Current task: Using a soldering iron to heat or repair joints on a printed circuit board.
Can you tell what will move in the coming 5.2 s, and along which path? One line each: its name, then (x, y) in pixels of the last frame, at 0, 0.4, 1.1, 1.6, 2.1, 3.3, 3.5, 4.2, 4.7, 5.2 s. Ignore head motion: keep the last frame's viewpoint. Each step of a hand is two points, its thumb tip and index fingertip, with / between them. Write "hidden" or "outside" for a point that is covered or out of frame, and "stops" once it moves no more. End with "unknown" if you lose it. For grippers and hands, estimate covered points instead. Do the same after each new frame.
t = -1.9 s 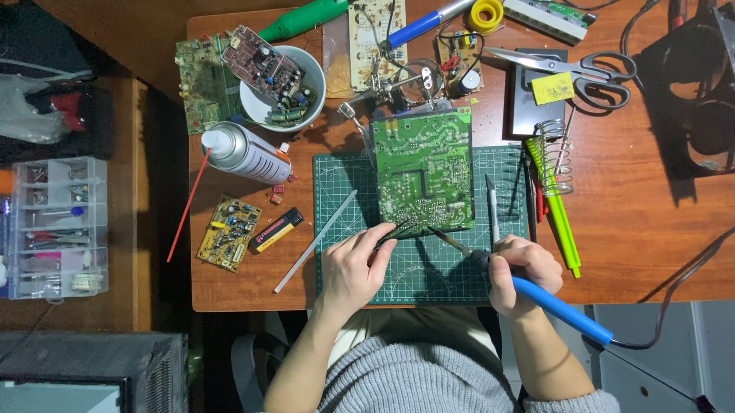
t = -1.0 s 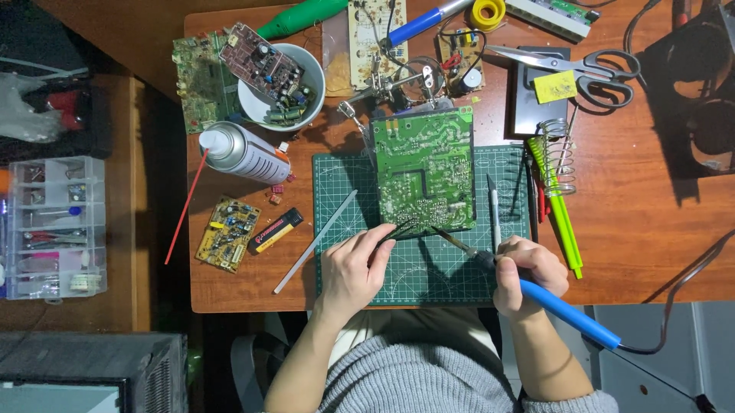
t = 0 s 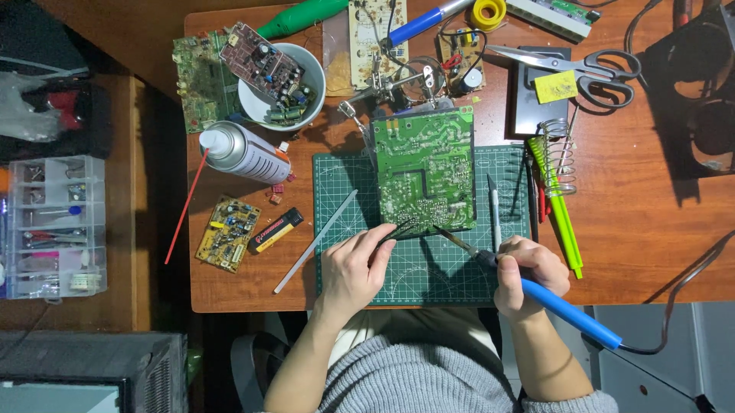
right hand: (504, 254)/(500, 267) (504, 255)/(499, 266) (500, 251)/(498, 266) (502, 253)/(498, 268) (503, 255)/(501, 268) (497, 254)/(497, 269) (498, 252)/(498, 268) (505, 254)/(504, 269) (518, 255)/(513, 263) (521, 259)/(512, 266)

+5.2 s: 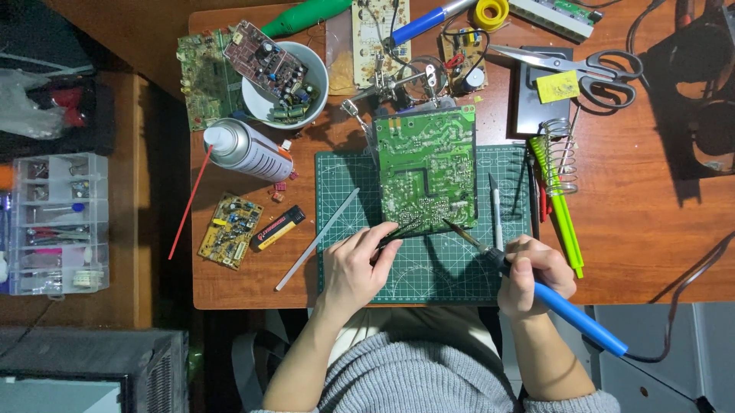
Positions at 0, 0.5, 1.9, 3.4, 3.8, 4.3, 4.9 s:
blue-handled soldering iron: (539, 290) (528, 290) (523, 291) stops
right hand: (521, 258)/(513, 264) (502, 259)/(496, 268) (499, 263)/(492, 267) (489, 262)/(486, 274) stops

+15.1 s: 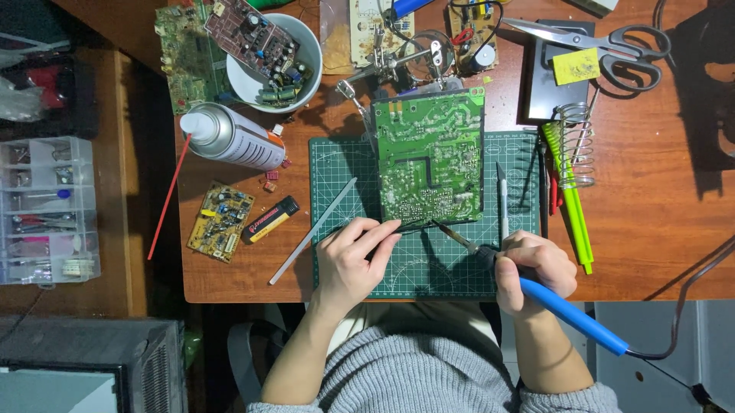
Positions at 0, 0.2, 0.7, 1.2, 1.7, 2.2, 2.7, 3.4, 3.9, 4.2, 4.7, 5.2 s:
black tweezers: (392, 232) (392, 232) (391, 231) (391, 232) (392, 231) (391, 231) (392, 231) (384, 227) (372, 222) (374, 221) (380, 223) (382, 224)
left hand: (394, 233)/(400, 226) (394, 234)/(399, 225) (394, 234)/(398, 225) (394, 232)/(398, 225) (394, 233)/(398, 225) (394, 233)/(398, 224) (394, 233)/(400, 224) (387, 227)/(393, 218) (373, 226)/(377, 215) (374, 227)/(379, 215) (383, 226)/(389, 214) (384, 227)/(389, 215)
right hand: (499, 253)/(499, 267) (502, 256)/(501, 268) (502, 256)/(500, 267) (501, 255)/(499, 267) (504, 257)/(500, 268) (503, 257)/(502, 269) (503, 256)/(501, 268) (509, 261)/(503, 267) (513, 262)/(505, 266) (503, 261)/(498, 270) (495, 258)/(492, 269) (488, 259)/(488, 269)

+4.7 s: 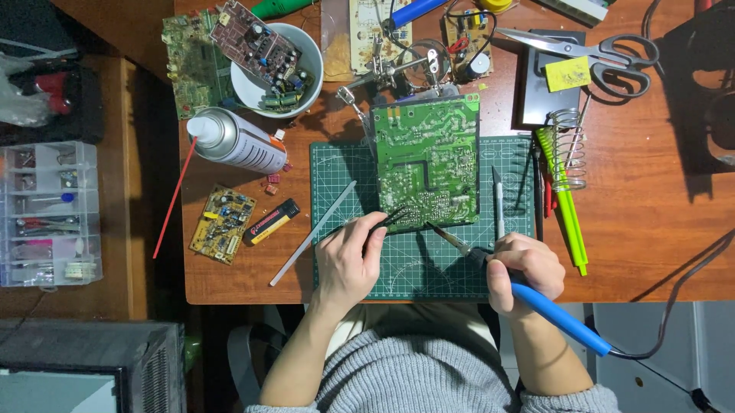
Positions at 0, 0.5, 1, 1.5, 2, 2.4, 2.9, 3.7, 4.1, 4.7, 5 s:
blue-handled soldering iron: (520, 291) (517, 292) (526, 296) (542, 298) (540, 297) (540, 296) (558, 288) (541, 269) (534, 276) stops
left hand: (382, 227)/(388, 216) (382, 228)/(388, 217) (380, 230)/(387, 218) (407, 253)/(416, 243) (401, 258)/(424, 250) (396, 257)/(419, 252) (377, 233)/(397, 228) (368, 208)/(391, 202) (356, 220)/(382, 213) (366, 235)/(377, 225) (377, 237)/(382, 226)
right hand: (491, 258)/(488, 269) (485, 260)/(484, 270) (500, 262)/(494, 270) (526, 272)/(515, 268) (522, 271)/(512, 267) (522, 268)/(513, 266) (529, 253)/(523, 257) (506, 232)/(504, 250) (496, 243)/(496, 259) stops

